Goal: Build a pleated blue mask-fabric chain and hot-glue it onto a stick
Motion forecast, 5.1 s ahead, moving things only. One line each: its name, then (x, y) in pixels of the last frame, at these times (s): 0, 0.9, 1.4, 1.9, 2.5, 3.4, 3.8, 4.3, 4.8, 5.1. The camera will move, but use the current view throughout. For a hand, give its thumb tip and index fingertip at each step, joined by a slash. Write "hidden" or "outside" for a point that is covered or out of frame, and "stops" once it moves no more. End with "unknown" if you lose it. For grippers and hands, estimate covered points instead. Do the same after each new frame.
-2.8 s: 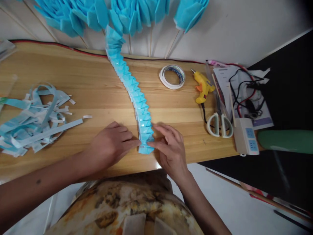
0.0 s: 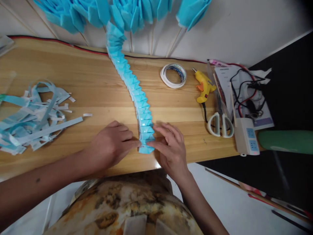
pleated blue fabric chain: (135, 90) (136, 94) (135, 92) (135, 94) (141, 103) (140, 102) (141, 102) (141, 101) (150, 115) (150, 115)
left hand: (135, 144)/(139, 145) (131, 157)/(143, 154) (132, 153)/(138, 152) (130, 153)/(138, 152) (125, 157)/(138, 156) (145, 157)/(149, 155) (144, 159)/(150, 160) (150, 161)/(150, 159) (148, 158)/(145, 160) (140, 149)/(135, 156)
right hand: (160, 141)/(148, 144) (164, 159)/(148, 158) (161, 156)/(148, 157) (161, 150)/(147, 150) (182, 159)/(170, 155) (181, 165)/(167, 162) (174, 160)/(160, 157) (176, 159)/(170, 153) (181, 153)/(176, 147) (183, 135)/(178, 132)

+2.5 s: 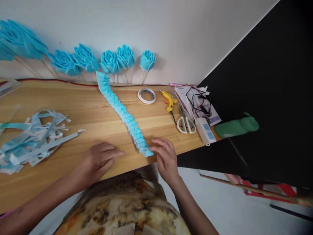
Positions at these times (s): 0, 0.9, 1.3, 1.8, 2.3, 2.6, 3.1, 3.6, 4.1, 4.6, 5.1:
pleated blue fabric chain: (124, 115) (124, 115) (125, 115) (126, 115) (133, 121) stops
thin white tape roll: (147, 95) (147, 95) (147, 95) (147, 95) (147, 95) (147, 95) (146, 94) (138, 93) (140, 94) (137, 102) (137, 99)
left hand: (115, 155)/(126, 153) (132, 156)/(136, 156) (131, 156)/(136, 158) (137, 159)/(137, 159) (133, 154)/(132, 158) (127, 147)/(123, 154) (124, 138)/(116, 150) (128, 94)/(133, 92) (135, 99)/(134, 102) (137, 101)/(134, 104) unknown
right hand: (160, 151)/(150, 149) (160, 157)/(149, 155) (155, 154)/(144, 154) (157, 154)/(150, 148) (160, 149)/(154, 143) (158, 134)/(153, 131) (146, 99)/(144, 100) (144, 100)/(141, 102) (143, 102)/(140, 104) (141, 102)/(137, 104) (186, 120)/(187, 116)

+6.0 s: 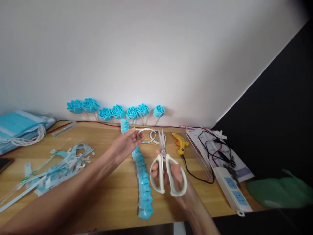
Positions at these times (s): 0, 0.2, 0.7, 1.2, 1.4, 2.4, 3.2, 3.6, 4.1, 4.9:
pleated blue fabric chain: (140, 166) (140, 166) (140, 166) (140, 166) (140, 166) (140, 166) (145, 174) (145, 172) (145, 169) (142, 171)
thin white tape roll: (146, 136) (147, 136) (150, 137) (156, 137) (149, 136) (130, 138) (126, 138) (123, 135) (117, 127) (124, 130)
white-handled scissors: (164, 158) (156, 157) (149, 146) (148, 149) (151, 149) (174, 165) stops
small white tape piece: hidden hidden hidden hidden (142, 136) (127, 118) (115, 111) (115, 110) (97, 101) (105, 109)
left hand: (135, 129)/(138, 130) (136, 129)/(138, 131) (143, 132)/(141, 136) (145, 136)/(142, 141) (140, 135)/(138, 139) (125, 116)/(123, 126) (115, 111)/(112, 121) (114, 108)/(110, 119) (97, 102)/(97, 109) (106, 109)/(104, 117)
right hand: (177, 164)/(158, 153) (169, 157)/(146, 155) (153, 146)/(142, 150) (151, 149)/(142, 148) (162, 149)/(145, 146) (176, 169)/(170, 157) (147, 134)/(146, 138) (137, 141)/(134, 131) (135, 129)/(133, 129) (129, 135)/(126, 136)

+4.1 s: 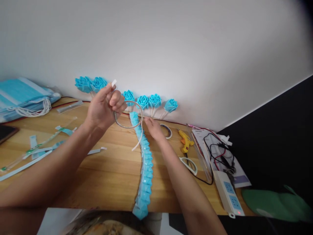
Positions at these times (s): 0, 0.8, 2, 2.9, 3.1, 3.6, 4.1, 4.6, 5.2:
thin white tape roll: (128, 115) (133, 120) (145, 123) (165, 131) stops
small white tape piece: (114, 82) (120, 94) (141, 114) (138, 131) (135, 131) (136, 113) (136, 113) (142, 111) (145, 108)
left hand: (112, 84)/(114, 92) (120, 94)/(117, 102) (140, 115)/(137, 120) (138, 130)/(134, 135) (131, 128)/(131, 135) (125, 115)/(128, 115) (126, 115)/(127, 114) (138, 114)/(138, 115) (140, 114)/(140, 117)
right hand: (144, 120)/(141, 120) (142, 126)/(138, 127) (150, 126)/(150, 126) (143, 131)/(140, 133) (139, 131)/(139, 135) (139, 114)/(139, 116) (137, 116)/(135, 115) (144, 116)/(144, 113) (145, 116)/(146, 111)

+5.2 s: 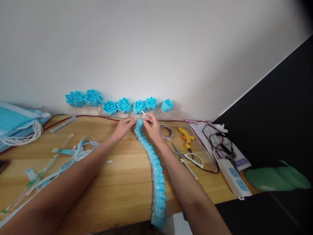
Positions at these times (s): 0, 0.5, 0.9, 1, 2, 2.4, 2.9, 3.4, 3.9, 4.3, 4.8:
small white tape piece: (143, 113) (140, 119) (139, 121) (139, 121) (140, 120) (140, 121) (142, 121) (140, 121) (140, 122) (141, 121) hidden
right hand: (144, 121)/(144, 116) (145, 121)/(144, 122) (142, 122)/(142, 124) (142, 122)/(142, 124) (143, 122)/(141, 124) (153, 117)/(147, 119) (143, 123)/(142, 116) (143, 123)/(141, 117) (144, 124)/(141, 117) (144, 123)/(142, 117) (142, 123)/(140, 124)

